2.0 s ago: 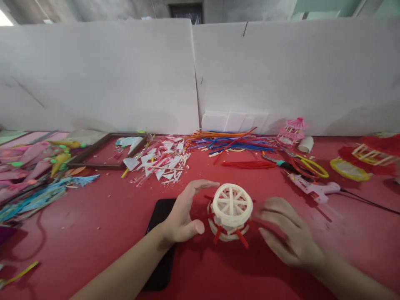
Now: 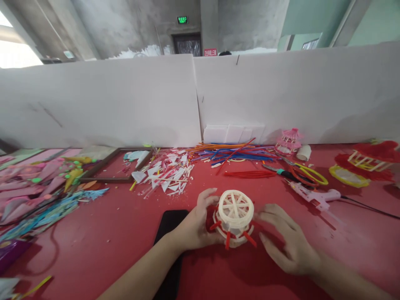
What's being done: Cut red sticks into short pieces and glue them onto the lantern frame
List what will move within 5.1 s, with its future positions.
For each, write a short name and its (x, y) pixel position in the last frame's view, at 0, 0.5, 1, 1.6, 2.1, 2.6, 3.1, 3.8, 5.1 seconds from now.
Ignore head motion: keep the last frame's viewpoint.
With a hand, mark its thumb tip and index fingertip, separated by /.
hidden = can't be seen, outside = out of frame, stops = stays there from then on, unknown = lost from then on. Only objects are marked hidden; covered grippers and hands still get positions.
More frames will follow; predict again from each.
left hand: (228, 247)/(221, 196) (214, 271)/(216, 192) (205, 194)/(207, 203) (211, 208)/(210, 218) (216, 212)/(211, 218) (218, 215)/(215, 220) (217, 214)/(214, 218) (221, 213)/(215, 217) (221, 211)/(216, 213)
right hand: (266, 232)/(255, 220) (273, 220)/(262, 211) (269, 216)/(259, 214) (251, 223)/(246, 224) (255, 219)/(246, 221) (251, 220)/(245, 223) (260, 221)/(254, 220) (256, 208)/(260, 225) (256, 210)/(258, 219)

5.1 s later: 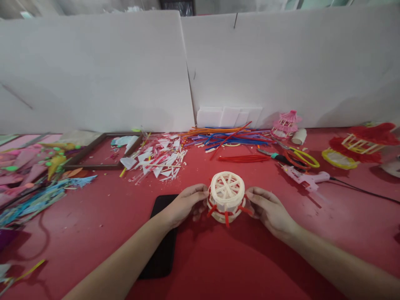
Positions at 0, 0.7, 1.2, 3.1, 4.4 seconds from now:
cream lantern frame with red pegs: (226, 197) (224, 196) (224, 196) hidden (212, 179)
bunch of long red sticks: (244, 158) (244, 158) (244, 158) (234, 158) (257, 215)
left hand: (212, 195)/(208, 198) (196, 176)/(197, 185) (201, 224)/(206, 178) unknown
right hand: (247, 194)/(248, 201) (250, 189)/(260, 200) (252, 187)/(258, 196) (223, 158)/(223, 152) (235, 197)/(239, 197)

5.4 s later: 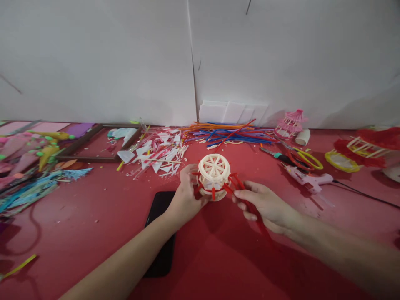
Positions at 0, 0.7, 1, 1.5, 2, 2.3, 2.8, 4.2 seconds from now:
cream lantern frame with red pegs: (214, 177) (214, 177) (214, 177) (212, 175) (207, 160) stops
bunch of long red sticks: (258, 218) (257, 221) (259, 232) (262, 232) (261, 226) (259, 227) (256, 222) (224, 227)
left hand: (214, 194)/(197, 168) (212, 194)/(197, 168) (212, 195)/(196, 167) (210, 192)/(194, 166) (203, 177)/(182, 155) (234, 211)/(232, 205) (254, 202)/(250, 193) (242, 193)/(242, 200)
right hand: (232, 194)/(236, 195) (230, 193)/(232, 197) (230, 194)/(234, 200) (236, 194)/(240, 203) (243, 191)/(245, 197) (242, 186)/(244, 191) (244, 181)/(244, 185) (244, 189)/(245, 191)

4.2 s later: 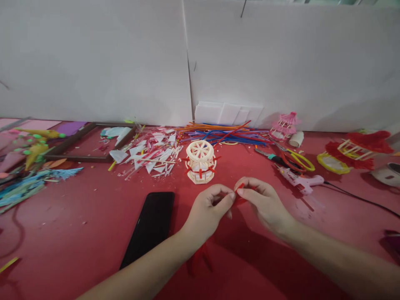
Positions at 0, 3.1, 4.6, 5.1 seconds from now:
bunch of long red sticks: (216, 229) (211, 237) (210, 241) (210, 235)
scissors with red and yellow handles: (291, 159) (274, 248) (279, 238) (278, 199)
left hand: (234, 195)/(234, 201) (227, 197)/(226, 205) (225, 198)/(223, 207) (223, 197)/(226, 196)
right hand: (237, 190)/(238, 193) (296, 288)/(284, 255) (272, 240)/(289, 260) (280, 205)/(280, 202)

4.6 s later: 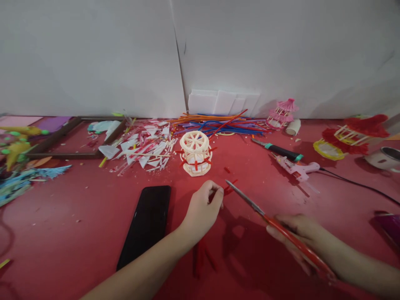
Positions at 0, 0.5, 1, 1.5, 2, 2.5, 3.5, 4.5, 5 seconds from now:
bunch of long red sticks: (208, 232) (207, 226) (208, 225) (203, 223) (203, 223) (204, 222) (204, 223) (202, 225) (199, 232)
scissors with red and yellow handles: (275, 225) (274, 187) (277, 198) (277, 198) (277, 198) (277, 198) (274, 185) (240, 217) (230, 216)
left hand: (221, 189)/(219, 198) (219, 188)/(222, 188) (221, 189)/(225, 188) (216, 188)/(218, 189) (217, 188)/(219, 191) (216, 189)/(218, 190) (215, 190)/(218, 192) (229, 196)/(224, 192) (234, 202)/(225, 201)
right hand: (267, 227)/(284, 244) (276, 194)/(276, 190) (252, 164)/(249, 160) (251, 172)/(245, 163) (251, 165)/(249, 164) (255, 163)/(251, 165) (249, 158)/(247, 161) (238, 171)/(234, 173) (231, 170)/(227, 173)

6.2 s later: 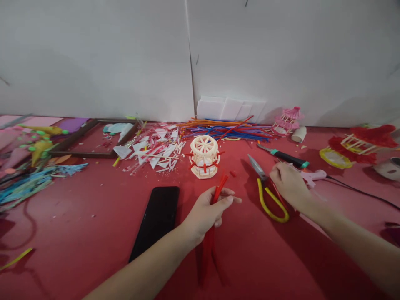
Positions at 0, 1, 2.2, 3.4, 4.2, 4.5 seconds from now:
bunch of long red sticks: (209, 229) (212, 226) (226, 240) (221, 231) (220, 230) (220, 234)
left hand: (233, 196)/(230, 196) (230, 196)/(229, 200) (243, 200)/(241, 210) (234, 198)/(232, 206) (228, 196)/(230, 202) (231, 196)/(230, 203)
right hand: (274, 171)/(274, 177) (173, 125)/(168, 119) (241, 193)/(239, 196) (238, 186)/(236, 192) (244, 183)/(243, 181) (242, 177)/(241, 178)

